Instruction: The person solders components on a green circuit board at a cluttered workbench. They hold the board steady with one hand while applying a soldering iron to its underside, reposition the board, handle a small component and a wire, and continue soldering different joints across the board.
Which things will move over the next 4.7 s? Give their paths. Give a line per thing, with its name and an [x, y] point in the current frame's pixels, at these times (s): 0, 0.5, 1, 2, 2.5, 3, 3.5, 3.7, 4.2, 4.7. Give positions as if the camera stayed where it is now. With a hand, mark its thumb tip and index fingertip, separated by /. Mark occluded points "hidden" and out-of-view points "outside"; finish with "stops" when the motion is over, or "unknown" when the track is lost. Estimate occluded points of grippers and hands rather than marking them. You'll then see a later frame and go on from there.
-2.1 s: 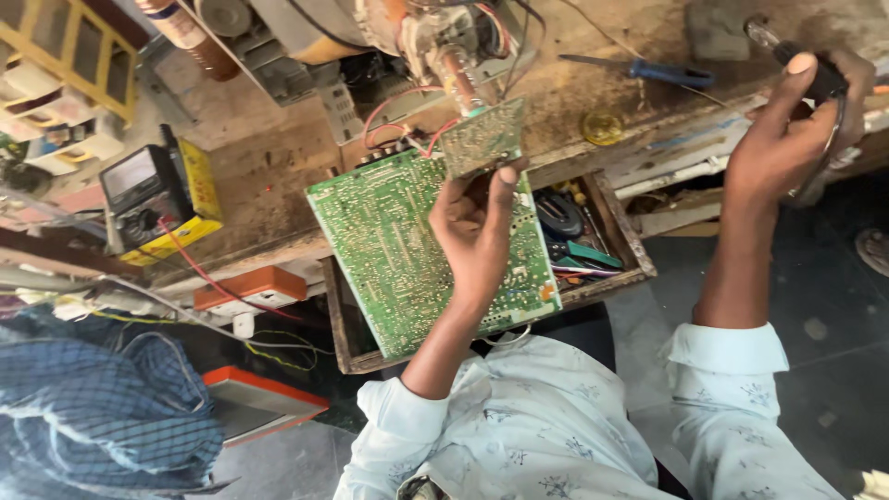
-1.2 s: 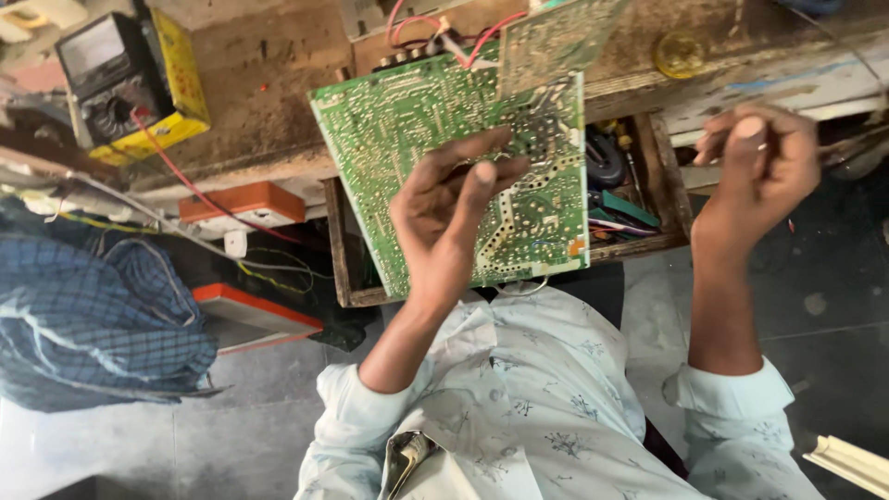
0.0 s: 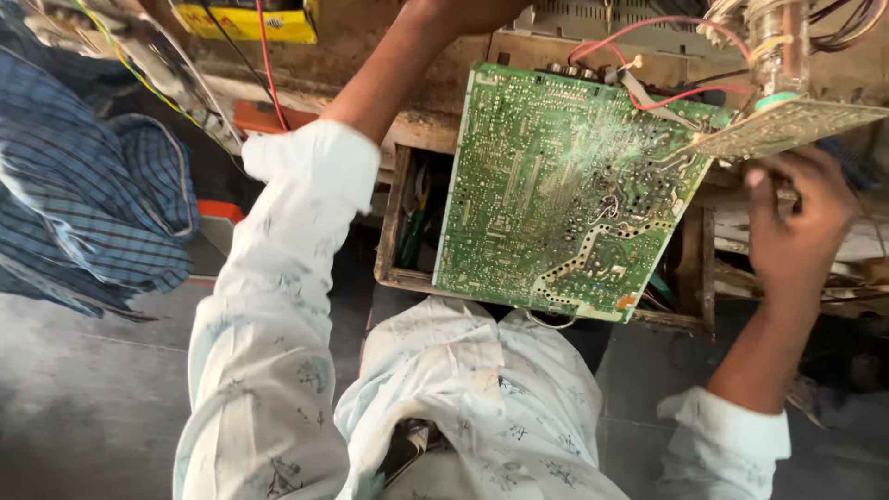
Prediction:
thin black wire: hidden hidden hidden [508, 417] [500, 417] [442, 381] [495, 392] [495, 392] [499, 366] [500, 361]
right hand: [752, 173]/[762, 161] [691, 259]/[696, 247] [672, 329]/[673, 312] [631, 446]/[631, 433] [668, 444]/[652, 430] [654, 394]/[659, 382] [584, 409]/[577, 369] [541, 405]/[519, 362] [530, 426]/[536, 398] [523, 409]/[531, 399]

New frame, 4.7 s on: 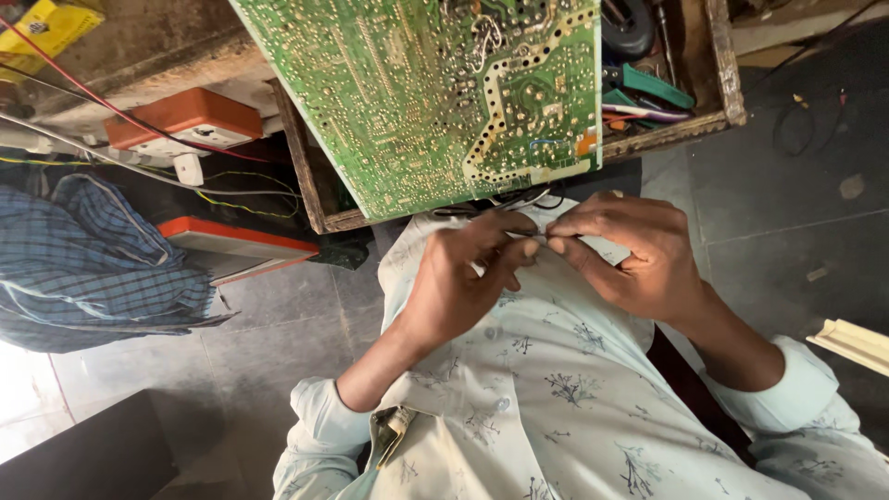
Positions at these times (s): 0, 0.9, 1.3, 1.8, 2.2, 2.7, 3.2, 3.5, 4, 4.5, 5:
thin black wire: [503, 204] [493, 211] [508, 206] [484, 211] [481, 210] [528, 223] [526, 201] [535, 195] [491, 214] [543, 200] [528, 192]
small round yellow flux tin: hidden hidden hidden hidden hidden hidden hidden [573, 171] [547, 190] [549, 193] [555, 197]
left hand: [529, 248]/[532, 231] [541, 254]/[541, 249] [531, 249]/[528, 234] [540, 268]/[536, 256] [541, 250]/[538, 237] [549, 229]/[546, 214] [528, 211]/[523, 204] [532, 204]/[527, 198] [524, 190]/[521, 188] [542, 214]/[547, 204] [532, 205]/[532, 205]
right hand: [555, 244]/[556, 230] [559, 243]/[553, 228] [568, 229]/[567, 228] [566, 244]/[563, 240] [560, 240]/[562, 228] [641, 116]/[647, 106] unknown

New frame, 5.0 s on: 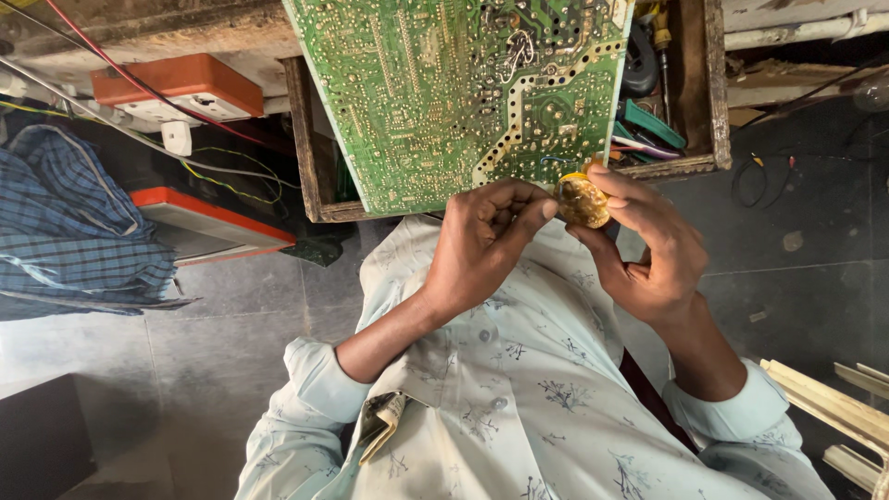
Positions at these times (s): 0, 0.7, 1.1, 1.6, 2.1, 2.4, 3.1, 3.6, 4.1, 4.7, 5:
black-handled soldering iron: hidden hidden hidden hidden hidden [844, 120] [695, 202] [692, 204] [698, 223] [705, 175] [698, 170]
thin black wire: [550, 196] [521, 221] [508, 231] [507, 228] [507, 229] [509, 224] [516, 217] [515, 218] [525, 212] [532, 203] [532, 202]
left hand: [550, 208]/[548, 209] [555, 215]/[553, 196] [546, 209]/[544, 196] [543, 207]/[538, 197] [541, 209]/[536, 200] [543, 203]/[540, 194] [545, 195]/[541, 190] [544, 193]/[539, 191] [553, 188]/[549, 186] [559, 180]/[554, 180] [560, 178]/[556, 177]

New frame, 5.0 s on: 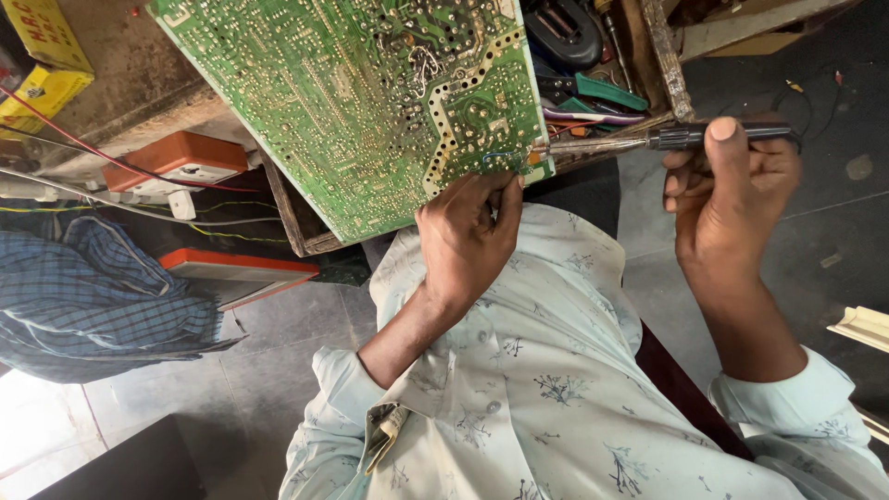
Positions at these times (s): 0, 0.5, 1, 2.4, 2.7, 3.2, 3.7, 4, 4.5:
black-handled soldering iron: [668, 139] [670, 139] [668, 148] [664, 147] [665, 149] [666, 151] [675, 145] [678, 142] [692, 138]
right hand: [724, 125]/[709, 146] [730, 126]/[713, 152] [719, 138]/[707, 161] [714, 141]/[700, 168] [718, 141]/[702, 166] [718, 143]/[704, 161] [730, 136]/[716, 152] [736, 130]/[715, 151] [755, 126]/[734, 153]

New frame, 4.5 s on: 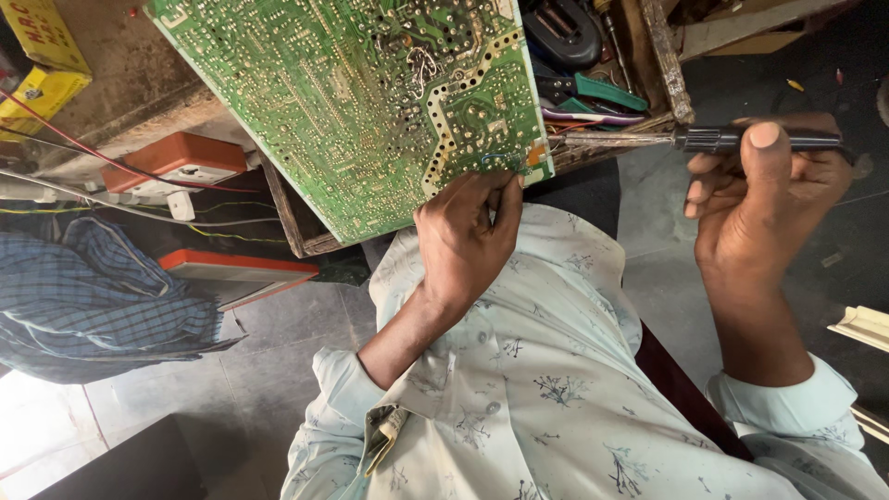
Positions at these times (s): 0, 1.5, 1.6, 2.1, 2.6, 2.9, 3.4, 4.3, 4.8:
black-handled soldering iron: [697, 139] [701, 140] [703, 142] [705, 149] [699, 148] [695, 140] [696, 145] [687, 173] [687, 178]
thin black wire: [490, 211] [414, 244] [416, 245] [423, 249] [428, 250] [428, 254] [424, 256] stops
left hand: [514, 181]/[509, 179] [530, 194]/[539, 164] [533, 196]/[540, 166] [543, 197]/[544, 165] [549, 196]/[547, 167] [547, 198]/[547, 167] stops
right hand: [762, 128]/[739, 154] [767, 131]/[741, 149] [769, 132]/[743, 153] [767, 140]/[745, 157] [757, 139]/[735, 158] [759, 126]/[743, 151] [749, 135]/[757, 143] [730, 185]/[745, 170] [723, 195]/[743, 169]

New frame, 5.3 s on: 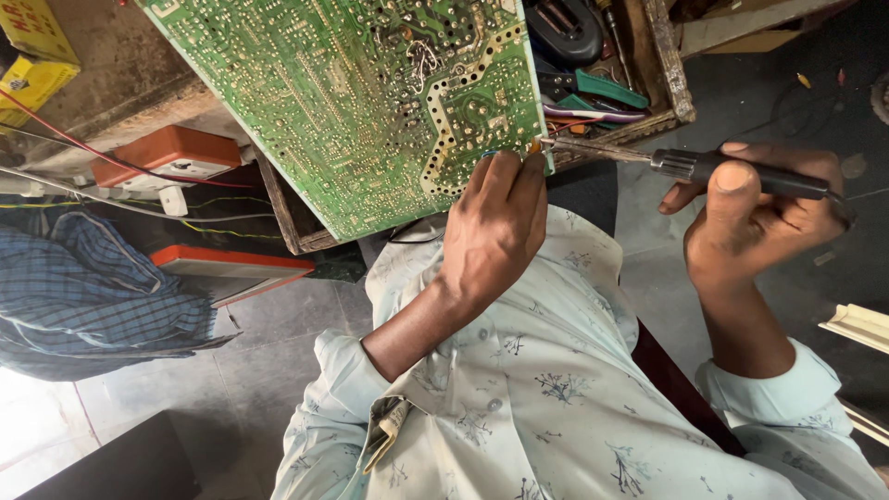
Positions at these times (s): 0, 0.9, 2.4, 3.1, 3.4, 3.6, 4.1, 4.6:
black-handled soldering iron: [681, 164] [678, 135] [684, 142] [679, 144] [684, 141] [695, 138] [709, 127] [709, 126]
thin black wire: [415, 240] [408, 239] [400, 237] [393, 242] [396, 241] [400, 239] [430, 222] [503, 234]
left hand: [539, 183]/[541, 153] [530, 185]/[531, 149] [523, 177]/[522, 146] [521, 199]/[511, 161] [539, 213]/[511, 167] [541, 222]/[517, 180] [549, 227]/[533, 228] [474, 181]/[469, 168]
right hand: [731, 180]/[741, 151] [733, 127]/[739, 141] [738, 147]/[745, 140] [736, 143]/[737, 140] [742, 142]/[745, 138] [759, 141]/[774, 129] [781, 121]/[785, 118] [782, 123]/[784, 120]

